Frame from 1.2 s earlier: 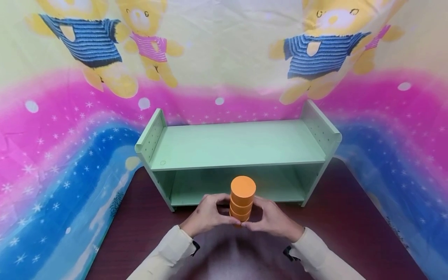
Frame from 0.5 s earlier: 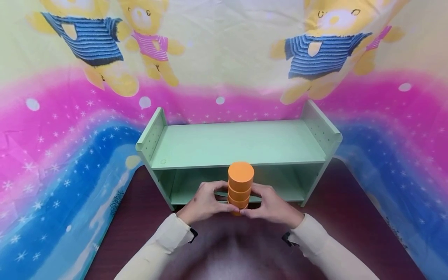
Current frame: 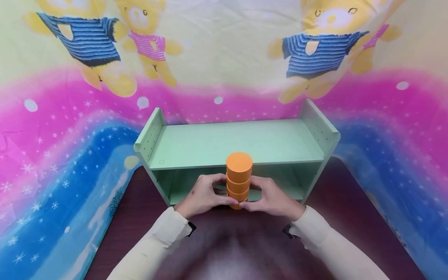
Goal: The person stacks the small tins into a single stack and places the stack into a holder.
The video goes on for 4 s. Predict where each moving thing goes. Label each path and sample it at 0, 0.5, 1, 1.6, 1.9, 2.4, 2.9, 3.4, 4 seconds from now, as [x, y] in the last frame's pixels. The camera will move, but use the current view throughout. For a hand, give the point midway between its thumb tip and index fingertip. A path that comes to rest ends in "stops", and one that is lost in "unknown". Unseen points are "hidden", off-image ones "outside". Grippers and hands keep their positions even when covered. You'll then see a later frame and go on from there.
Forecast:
stack of round orange tins: [238, 180] [238, 172] [237, 161] [237, 148] [237, 144] [235, 139] [234, 136] [234, 133] [233, 129]
left hand: [239, 193] [239, 186] [239, 177] [238, 165] [238, 160] [236, 154] [236, 150] [235, 145] [234, 141]
right hand: [239, 196] [240, 189] [239, 180] [240, 168] [239, 163] [237, 158] [237, 156] [237, 151] [236, 148]

